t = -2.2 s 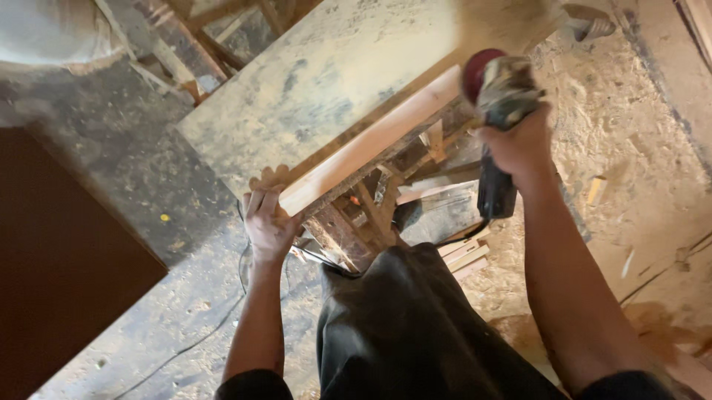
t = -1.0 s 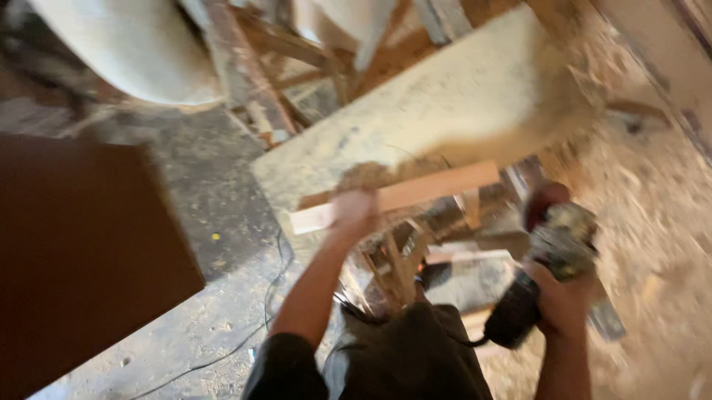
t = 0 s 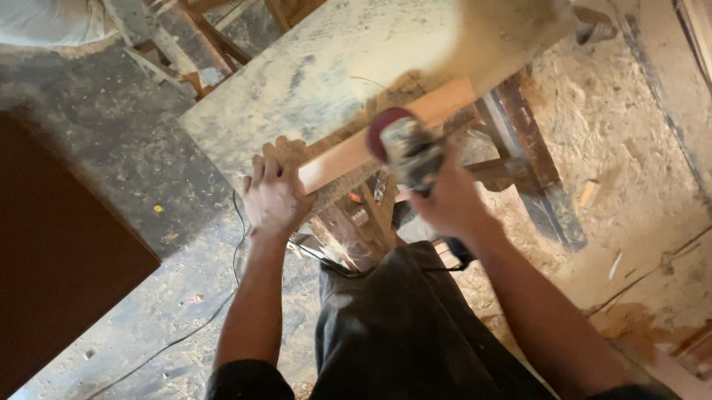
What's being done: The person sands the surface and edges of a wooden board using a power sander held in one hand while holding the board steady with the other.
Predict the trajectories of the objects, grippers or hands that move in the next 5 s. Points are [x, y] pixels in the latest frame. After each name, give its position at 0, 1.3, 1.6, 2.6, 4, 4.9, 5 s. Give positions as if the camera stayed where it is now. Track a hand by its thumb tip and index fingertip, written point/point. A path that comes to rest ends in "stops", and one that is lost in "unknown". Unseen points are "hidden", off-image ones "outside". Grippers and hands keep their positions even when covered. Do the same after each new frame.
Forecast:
angle grinder with red sanding disc: [421, 170] [423, 172] [497, 134] [488, 124] [548, 186] [515, 193] [509, 193]
light wooden board with slots: [373, 142] [372, 138] [379, 134] [375, 136] [388, 138] [376, 147] [378, 150]
left hand: [315, 189]/[297, 161] [320, 185]/[294, 163] [316, 190]/[294, 164] [321, 191]/[296, 162] [335, 200]/[317, 191] [328, 188]/[322, 189] [329, 189]/[319, 185]
right hand: [411, 196]/[436, 139] [416, 201]/[453, 146] [480, 149]/[525, 111] [464, 134]/[518, 95] [538, 182]/[555, 175] [534, 214]/[505, 178] [525, 207]/[506, 177]

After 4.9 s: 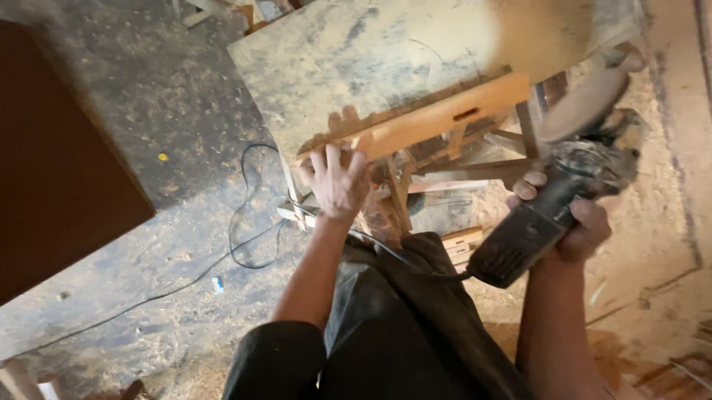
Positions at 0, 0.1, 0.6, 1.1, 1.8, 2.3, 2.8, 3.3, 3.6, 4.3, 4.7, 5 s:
angle grinder with red sanding disc: [565, 187] [560, 185] [479, 158] [460, 161] [547, 136] [519, 143] [452, 171] [556, 142] [495, 147] [537, 145] [548, 132] [483, 139]
left hand: [362, 159]/[358, 158] [364, 159]/[356, 153] [368, 158]/[340, 127] [353, 155]/[340, 143] [352, 160]/[340, 143] [363, 156]/[339, 146] [358, 155]/[340, 142] [357, 158]/[336, 138] [360, 155]/[339, 137] [362, 157]/[335, 143] stops
right hand: [583, 209]/[554, 171] [577, 199]/[557, 170] [450, 182]/[469, 153] [447, 188]/[481, 151] [527, 146]/[571, 121] [498, 161]/[535, 125] [445, 196]/[477, 164] [535, 149]/[574, 132] [478, 165]/[523, 132] [518, 162]/[559, 131] [523, 138]/[563, 125] [470, 159]/[512, 125]

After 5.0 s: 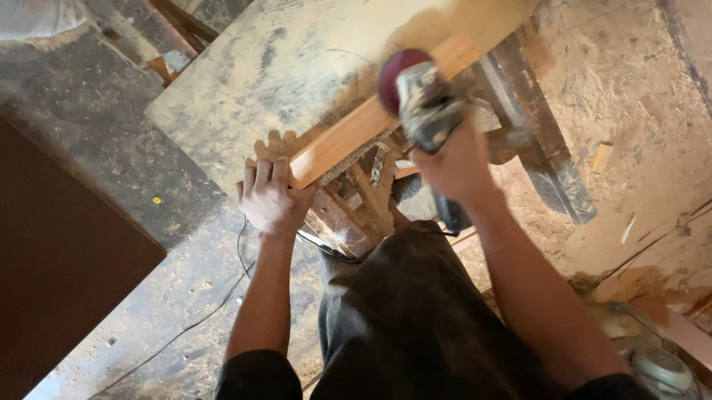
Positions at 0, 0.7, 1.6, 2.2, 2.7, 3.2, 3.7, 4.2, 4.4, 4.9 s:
angle grinder with red sanding disc: [429, 128] [442, 126] [539, 160] [515, 160] [419, 151] [421, 146] [494, 103] [428, 149] [391, 168] [494, 125]
light wooden board with slots: [370, 118] [368, 117] [358, 62] [305, 128] [365, 122] [364, 122] [361, 120] [364, 126] [364, 119] [366, 120]
left hand: [312, 179]/[286, 167] [309, 175]/[285, 166] [354, 105]/[334, 112] [271, 175]/[243, 112] [322, 166]/[285, 147] [312, 163]/[273, 154] [310, 167]/[273, 159] stops
right hand: [421, 152]/[457, 106] [431, 151]/[465, 102] [516, 165]/[533, 144] [496, 169]/[509, 142] [411, 170]/[438, 131] [416, 166]/[443, 125] [478, 125]/[523, 81] [419, 176]/[451, 135] [394, 202]/[418, 160] [478, 139]/[515, 108]

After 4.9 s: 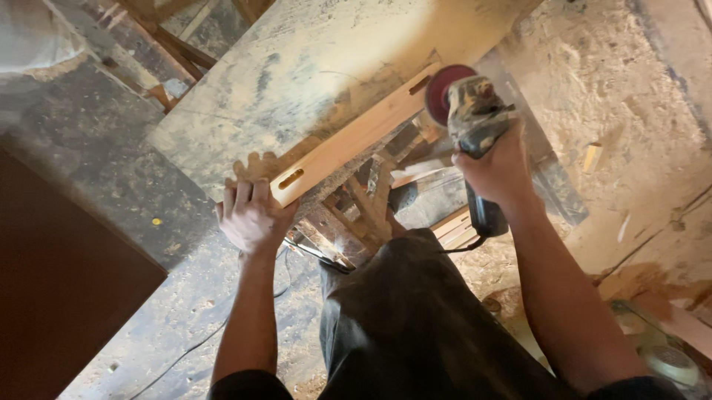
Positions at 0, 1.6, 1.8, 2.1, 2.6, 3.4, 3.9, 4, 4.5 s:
angle grinder with red sanding disc: [476, 139] hidden hidden [448, 132] [435, 150] [531, 173] [544, 195] [543, 200] [535, 199]
light wooden board with slots: [353, 139] [342, 198] [340, 176] [345, 158] [342, 148] [368, 158] [359, 149] [347, 147] [343, 163]
left hand: [296, 188]/[264, 180] [349, 212]/[318, 185] [338, 205]/[299, 176] [312, 207]/[266, 179] [295, 199]/[260, 192] [304, 215]/[276, 208] [293, 210]/[277, 211] [283, 206]/[268, 210] [282, 228]/[256, 233]

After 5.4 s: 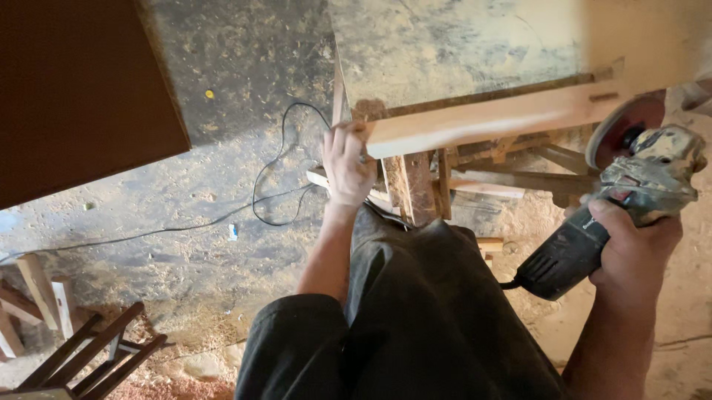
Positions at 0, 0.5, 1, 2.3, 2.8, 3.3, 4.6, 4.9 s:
angle grinder with red sanding disc: [625, 200] [624, 202] [627, 205] [637, 224] [641, 217] [635, 213] [630, 214] [629, 215]
light wooden board with slots: [489, 119] [499, 113] [483, 91] [521, 13] [519, 44] [509, 42] [451, 61] [460, 53]
left hand: [375, 144]/[365, 131] [378, 170]/[371, 156] [411, 157]/[373, 127] [424, 55]/[391, 44] [431, 104]/[398, 62] [416, 102]/[384, 78] [338, 118]/[377, 139] [364, 129]/[352, 135]
right hand: [598, 205]/[619, 189] [600, 205]/[623, 196] [604, 206]/[615, 197] [624, 220]/[640, 212] [624, 218]/[639, 203] [618, 213]/[630, 201] stops

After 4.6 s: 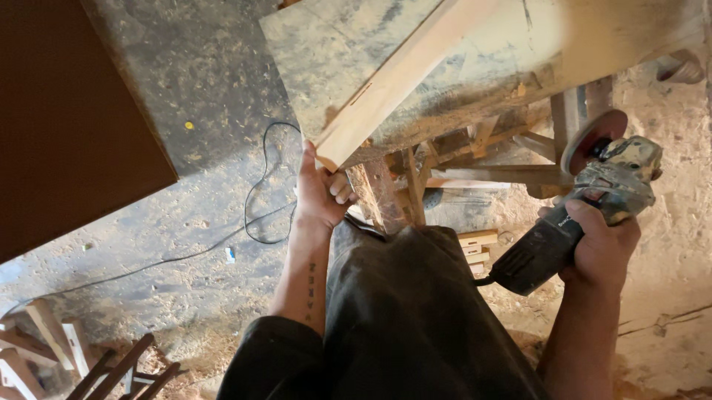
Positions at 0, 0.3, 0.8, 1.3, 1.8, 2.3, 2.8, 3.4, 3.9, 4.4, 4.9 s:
angle grinder with red sanding disc: [590, 202] [588, 203] [547, 171] [431, 144] [497, 134] [572, 123] [476, 100] [577, 108] [462, 117] [506, 139] [553, 113]
light wooden board with slots: [400, 76] [407, 68] [448, 62] [448, 89] [440, 87] [436, 95] [440, 87] [433, 93] stops
left hand: [301, 144]/[343, 158] [327, 151]/[318, 158] [358, 128]/[354, 99] [360, 121]/[348, 100] [356, 123]/[341, 95] [355, 123]/[340, 100] [347, 124]/[338, 101] [345, 129]/[334, 104] [347, 124]/[334, 100] [347, 124]/[331, 103] [346, 126]/[330, 105]
right hand: [576, 205]/[588, 187] [574, 203]/[587, 188] [518, 185]/[555, 155] [422, 170]/[471, 116] [482, 154]/[529, 112] [552, 129]/[612, 107] [462, 118]/[506, 71] [550, 119]/[613, 84] [447, 139]/[502, 101] [489, 157]/[545, 120] [529, 119]/[594, 99]

